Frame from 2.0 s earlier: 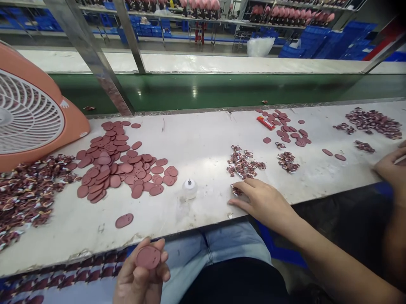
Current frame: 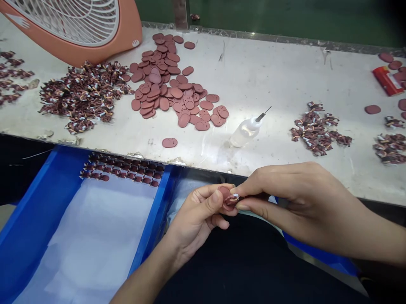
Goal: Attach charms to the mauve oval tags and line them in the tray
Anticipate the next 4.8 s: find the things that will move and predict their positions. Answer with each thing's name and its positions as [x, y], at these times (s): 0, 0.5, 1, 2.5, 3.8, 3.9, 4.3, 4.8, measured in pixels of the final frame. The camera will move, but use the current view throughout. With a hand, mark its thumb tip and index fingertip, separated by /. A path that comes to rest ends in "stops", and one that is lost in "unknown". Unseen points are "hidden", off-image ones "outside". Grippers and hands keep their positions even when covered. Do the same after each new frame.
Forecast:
mauve oval tag: [225, 198] [227, 208] [225, 207] [220, 200] [161, 168] [131, 173] [107, 183] [109, 183]
small brown and white charm: [232, 200] [233, 211] [234, 223] [223, 204] [148, 178] [118, 182] [98, 189] [99, 185]
left hand: [225, 190]/[233, 198] [227, 210]/[234, 201] [225, 209]/[232, 200] [217, 196]/[229, 195] [155, 177]/[154, 180] [130, 180]/[130, 182] [105, 186]/[100, 186] unknown

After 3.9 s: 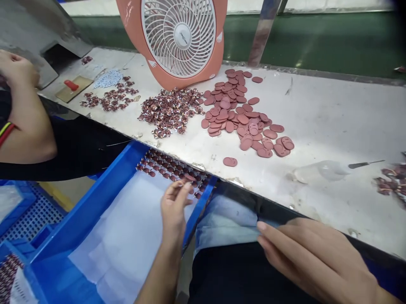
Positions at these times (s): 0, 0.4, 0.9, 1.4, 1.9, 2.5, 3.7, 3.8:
mauve oval tag: [189, 177] [156, 177] [156, 177] [157, 177] stops
small brown and white charm: [180, 182] [149, 181] [149, 178] [150, 175] [153, 172] stops
mauve oval tag: [230, 161] [230, 161] [230, 161] [230, 161] [237, 163] [276, 225] [316, 224] [316, 224]
clear glue bottle with needle tip: [320, 172] [320, 172] [320, 172] [320, 172] [324, 171] [316, 222] hidden hidden
left hand: [188, 183]/[184, 184] [153, 179]/[149, 179] unknown
right hand: [268, 231]/[262, 227] [291, 216]/[284, 213] [293, 215]/[290, 213] [306, 213]/[304, 213] [303, 178]/[315, 163] [280, 225]/[286, 214] unknown

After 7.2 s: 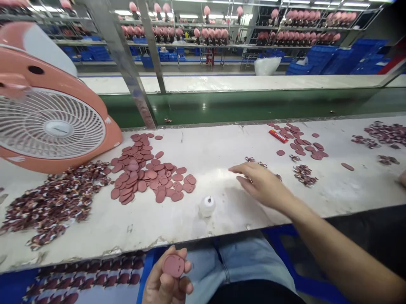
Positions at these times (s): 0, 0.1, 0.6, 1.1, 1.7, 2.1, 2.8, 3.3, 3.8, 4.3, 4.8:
mauve oval tag: hidden hidden hidden [194, 266] outside outside outside outside [204, 299] outside outside
small brown and white charm: [167, 120] [167, 120] [179, 122] [233, 162] outside outside outside outside outside outside outside
right hand: [233, 179]/[227, 174] [215, 156]/[215, 154] [168, 118]/[172, 116] [241, 157]/[233, 157] [235, 303]/[229, 303] outside outside outside outside outside/[201, 299] outside

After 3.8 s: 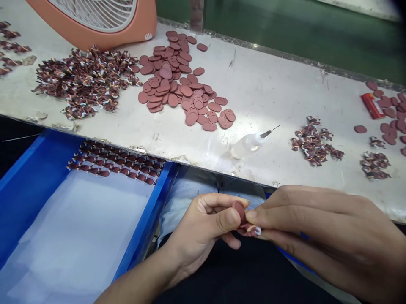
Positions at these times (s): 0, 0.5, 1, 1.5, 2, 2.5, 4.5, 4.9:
mauve oval tag: [239, 213] [228, 216] [223, 217] [219, 208] [182, 173] [105, 183] hidden [92, 174]
small brown and white charm: [252, 230] [240, 233] [232, 234] [229, 222] [165, 189] [93, 193] hidden [80, 170]
clear glue bottle with needle tip: [246, 146] [246, 146] [246, 146] [246, 146] [246, 146] [246, 146] hidden [269, 169]
mauve oval tag: hidden hidden hidden hidden hidden hidden [226, 176] [235, 186]
left hand: [244, 211]/[246, 211] [224, 207]/[238, 220] [220, 202]/[235, 210] [201, 193]/[237, 191] [192, 185]/[186, 189] [108, 183]/[106, 185] [220, 167]/[226, 182] [219, 172]/[233, 187]
right hand: [271, 238]/[250, 229] [259, 250]/[241, 212] [246, 226]/[230, 227] [240, 215]/[227, 208] [196, 192]/[190, 186] [217, 212]/[211, 216] [177, 160]/[170, 154] [242, 174]/[252, 164]

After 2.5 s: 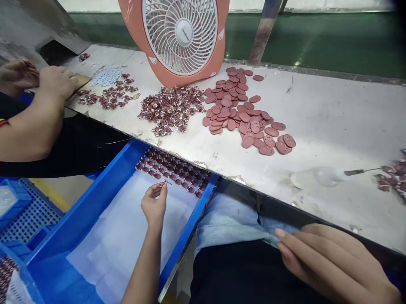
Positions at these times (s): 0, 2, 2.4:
mauve oval tag: [164, 183] hidden [198, 183]
small brown and white charm: [156, 190] hidden [193, 179]
clear glue bottle with needle tip: [318, 177] hidden [355, 208]
mauve oval tag: hidden [302, 206] [316, 219]
left hand: [166, 184]/[163, 185] [293, 195]/[296, 210] [301, 201]/[307, 218]
right hand: [287, 241]/[282, 244] [248, 180]/[237, 172] [330, 209]/[335, 198]

